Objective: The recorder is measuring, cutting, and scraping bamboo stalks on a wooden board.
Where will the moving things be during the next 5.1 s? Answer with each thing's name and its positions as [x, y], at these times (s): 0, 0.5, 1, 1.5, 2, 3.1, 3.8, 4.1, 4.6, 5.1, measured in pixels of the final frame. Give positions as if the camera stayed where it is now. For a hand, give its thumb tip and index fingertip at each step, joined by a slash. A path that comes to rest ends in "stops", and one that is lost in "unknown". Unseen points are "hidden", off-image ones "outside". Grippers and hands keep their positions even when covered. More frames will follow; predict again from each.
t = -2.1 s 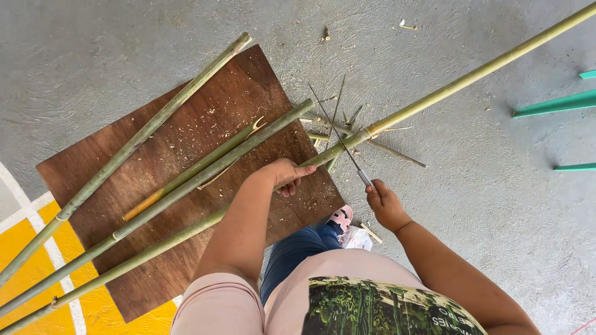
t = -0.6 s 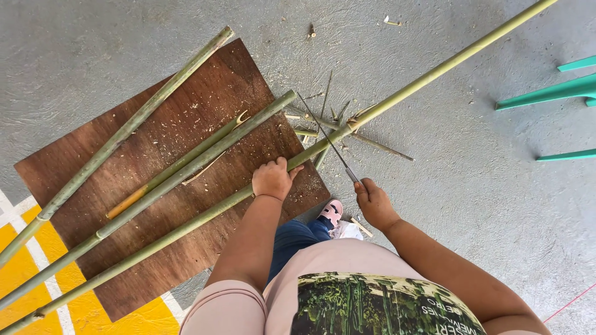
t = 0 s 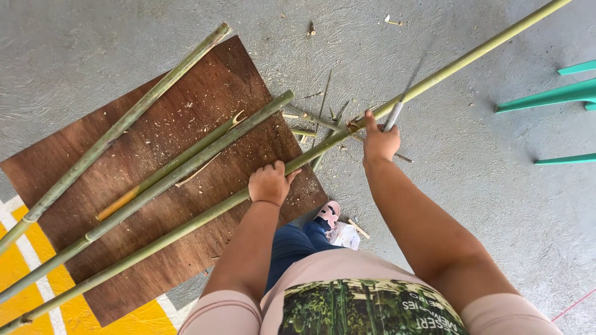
long green bamboo pole: [307, 157] [310, 156] [310, 156] [310, 159] [313, 152] [310, 147] stops
hand saw with gray handle: [404, 93] [425, 88] [411, 99] [421, 97] [426, 63] [442, 121] [354, 181] [357, 182] [351, 177] [350, 174]
left hand: [299, 170]/[277, 174] [300, 169]/[279, 174] [298, 170]/[278, 173] [299, 175]/[279, 169] [307, 167]/[290, 159] [302, 161]/[287, 157] stops
right hand: [366, 113]/[376, 126] [375, 104]/[391, 109] [384, 97]/[384, 99] [389, 99]/[393, 103] [390, 89]/[391, 93] [431, 159]/[417, 164] [373, 210]/[377, 216] [375, 209]/[379, 216] [368, 204]/[374, 212] [369, 203]/[373, 211]

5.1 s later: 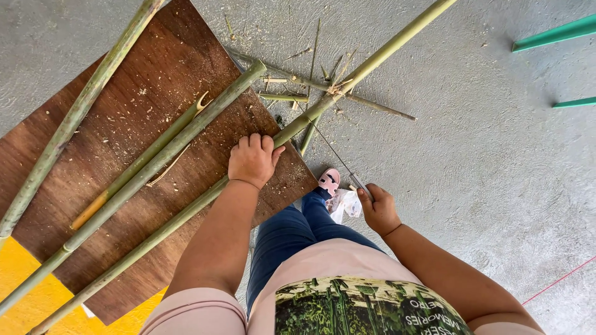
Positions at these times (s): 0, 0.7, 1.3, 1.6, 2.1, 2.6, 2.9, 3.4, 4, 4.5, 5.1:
hand saw with gray handle: [339, 158] [341, 157] [337, 154] [335, 150] [335, 149] [331, 141] [334, 145] [329, 139] [329, 136] [333, 140] [331, 134]
right hand: [359, 191]/[365, 198] [361, 189]/[366, 198] [357, 187]/[363, 195] [357, 185]/[363, 194] [357, 186]/[362, 195] [356, 181]/[363, 192] [359, 185]/[367, 196] [355, 180]/[361, 190] [357, 178]/[365, 192] [360, 181]/[370, 197] [358, 173]/[369, 190]

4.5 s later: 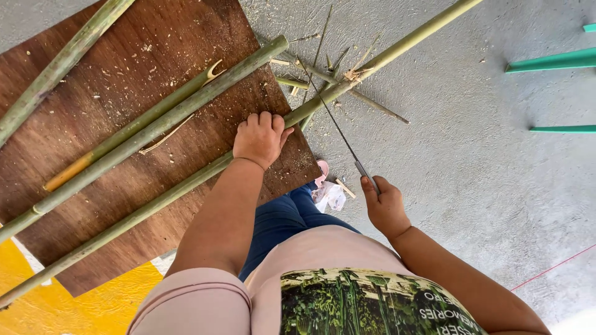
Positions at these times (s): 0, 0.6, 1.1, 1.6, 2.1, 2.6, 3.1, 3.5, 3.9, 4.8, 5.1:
hand saw with gray handle: [342, 135] [342, 129] [341, 124] [340, 119] [337, 116] [337, 116] [338, 116] [337, 114] [339, 114] [335, 114] [332, 113]
right hand: [363, 180]/[369, 197] [363, 171]/[370, 190] [367, 169]/[373, 186] [366, 164]/[372, 183] [362, 158]/[371, 177] [362, 161]/[368, 181] [364, 160]/[372, 181] [363, 159]/[372, 178] [365, 159]/[374, 179] [362, 159]/[368, 176] [357, 157]/[364, 173]

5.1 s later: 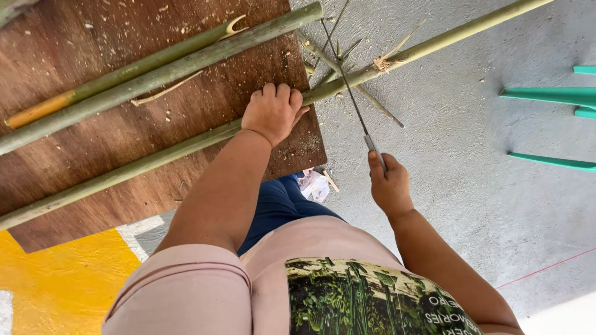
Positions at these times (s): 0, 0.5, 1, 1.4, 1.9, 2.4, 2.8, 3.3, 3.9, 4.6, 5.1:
hand saw with gray handle: [355, 104] [354, 102] [355, 97] [354, 101] [353, 99] [360, 118] [360, 129] [353, 104] [362, 129] [371, 140] [366, 133]
right hand: [370, 154]/[371, 172] [370, 152]/[372, 170] [370, 144]/[372, 165] [368, 147]/[370, 166] [367, 145]/[367, 164] [374, 161]/[374, 179] [371, 169]/[374, 184] [367, 149]/[370, 166] [373, 168]/[375, 183] [387, 181]/[388, 200] [383, 174]/[383, 191]

